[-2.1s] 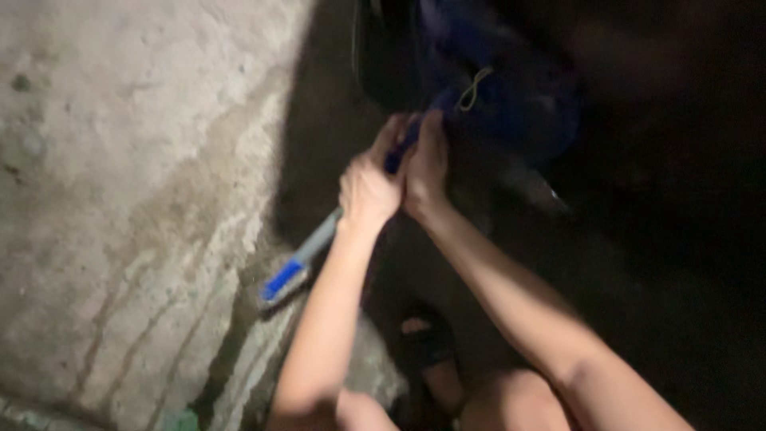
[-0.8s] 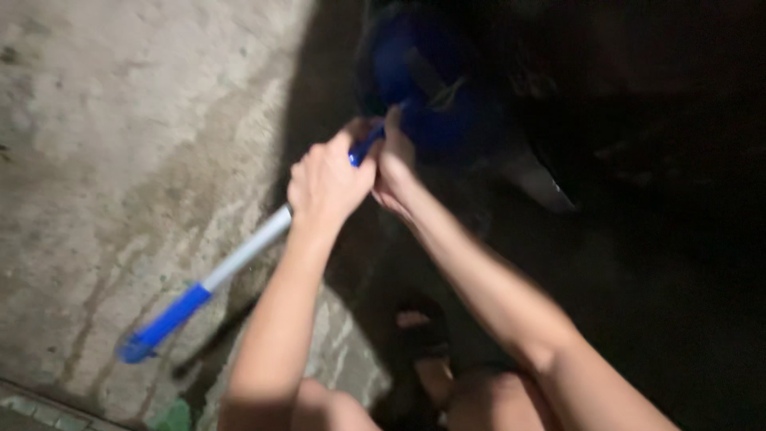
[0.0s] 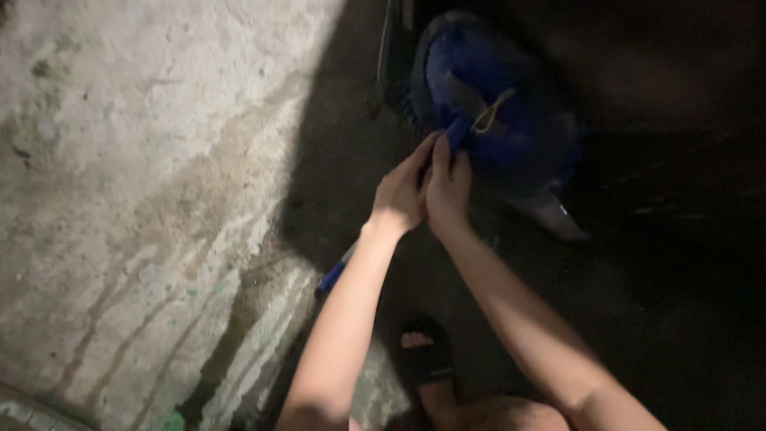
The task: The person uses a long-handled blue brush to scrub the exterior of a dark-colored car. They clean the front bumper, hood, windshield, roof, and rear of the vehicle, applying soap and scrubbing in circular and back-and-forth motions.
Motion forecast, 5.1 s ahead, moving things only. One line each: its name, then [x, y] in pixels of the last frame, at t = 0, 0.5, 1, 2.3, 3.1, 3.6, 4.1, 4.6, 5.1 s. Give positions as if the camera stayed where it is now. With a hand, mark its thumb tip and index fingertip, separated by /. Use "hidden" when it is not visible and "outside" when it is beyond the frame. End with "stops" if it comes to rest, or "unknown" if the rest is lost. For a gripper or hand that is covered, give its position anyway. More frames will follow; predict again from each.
long-handled blue car wash brush: [433, 158] [373, 171] [450, 221] [637, 204] [524, 188] outside outside outside outside
left hand: [436, 170]/[434, 133] [381, 169]/[376, 140] [454, 230]/[462, 196] [651, 221]/[624, 162] [524, 209]/[510, 178] outside outside outside outside
right hand: [442, 144]/[435, 147] [385, 138]/[374, 149] [467, 211]/[460, 200] outside/[703, 180] [640, 156]/[592, 153] unknown

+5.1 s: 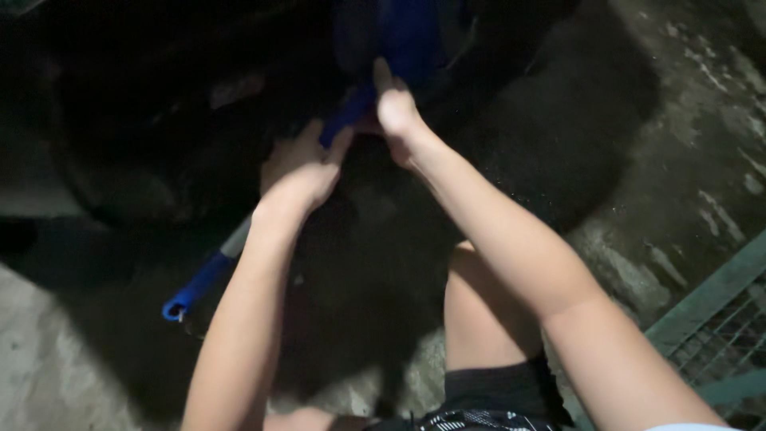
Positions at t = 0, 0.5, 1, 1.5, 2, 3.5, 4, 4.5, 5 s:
long-handled blue car wash brush: [337, 122] [365, 120] [429, 116] [445, 73] [410, 92] [507, 7] [470, 52] [469, 52] [449, 67]
left hand: [350, 133]/[321, 126] [382, 135]/[347, 136] [445, 116]/[414, 114] [460, 70]/[430, 76] [412, 110]/[384, 105] [527, 35]/[495, 31] [474, 71]/[460, 76] [475, 77]/[470, 98] [455, 98]/[450, 115]
right hand: [381, 64]/[357, 82] [392, 80]/[383, 75] [464, 62]/[439, 75] [471, 26]/[464, 22] [429, 42]/[422, 38] outside [472, 29]/[491, 2] [572, 6]/[579, 11] [549, 36]/[554, 35]

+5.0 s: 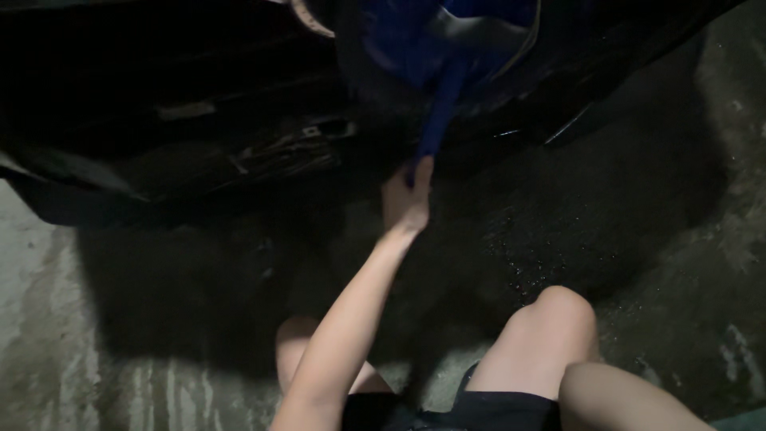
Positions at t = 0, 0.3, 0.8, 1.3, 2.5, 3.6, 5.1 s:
long-handled blue car wash brush: [434, 126] [444, 146] [435, 168] [468, 147] [709, 55] [713, 65] outside
left hand: [428, 159]/[429, 172] [436, 164]/[426, 162] [434, 185]/[418, 180] [475, 159]/[451, 151] [729, 66]/[694, 54] [695, 107]/[699, 117] outside
right hand: [513, 137]/[527, 134] [481, 140]/[481, 131] [474, 126]/[452, 134] [516, 113]/[491, 119] outside outside outside

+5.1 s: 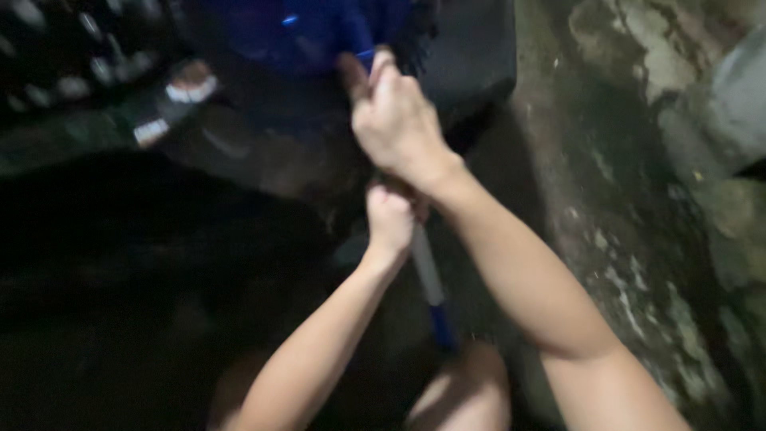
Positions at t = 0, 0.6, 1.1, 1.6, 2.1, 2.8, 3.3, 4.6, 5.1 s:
long-handled blue car wash brush: [385, 138] [439, 149] [417, 119] [440, 176] [423, 205] [372, 211] [350, 216] [404, 233] [363, 281]
left hand: [404, 178]/[414, 187] [447, 184]/[460, 195] [409, 147]/[427, 170] [457, 218]/[470, 218] [422, 228]/[425, 232] [369, 230]/[349, 219] [348, 232]/[334, 216] [403, 238]/[398, 216] [361, 282]/[363, 273]
right hand: [362, 78]/[379, 80] [422, 85]/[448, 70] [402, 59]/[430, 49] [420, 136]/[450, 123] [429, 190]/[444, 162] [409, 180]/[375, 177] [397, 179]/[364, 180] [426, 210]/[404, 218] [370, 269]/[374, 293]

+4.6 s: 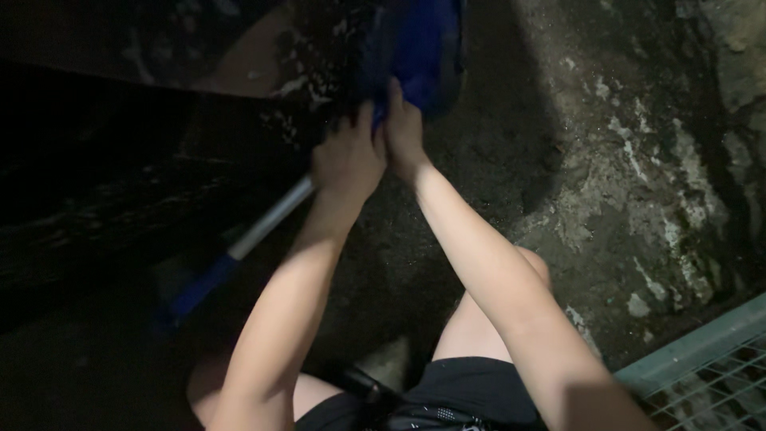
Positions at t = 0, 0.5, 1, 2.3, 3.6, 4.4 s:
long-handled blue car wash brush: [378, 120] [343, 192] [384, 149] [384, 149] [378, 93] [356, 119]
left hand: [379, 125]/[366, 98] [342, 192]/[341, 182] [384, 164]/[371, 146] [395, 156]/[374, 130] [373, 119]/[368, 72] [344, 143]/[344, 102]
right hand: [400, 82]/[374, 102] [349, 176]/[360, 201] [401, 120]/[383, 129] [377, 93]/[398, 50] [444, 5]/[385, 9] [417, 7]/[368, 12]

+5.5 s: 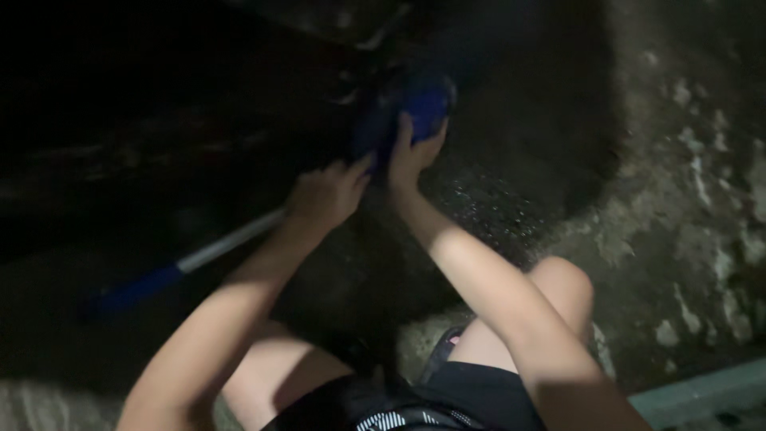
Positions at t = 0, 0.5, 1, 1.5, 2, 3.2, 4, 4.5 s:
long-handled blue car wash brush: [369, 168] [323, 163] [250, 192] [254, 185] outside hidden hidden hidden
left hand: [365, 176]/[369, 151] [326, 188]/[334, 145] [257, 209]/[246, 181] [267, 207]/[257, 165] [142, 26]/outside unknown
right hand: [404, 114]/[447, 112] [387, 123]/[441, 87] [294, 161]/[359, 99] [311, 141]/[380, 65] outside unknown

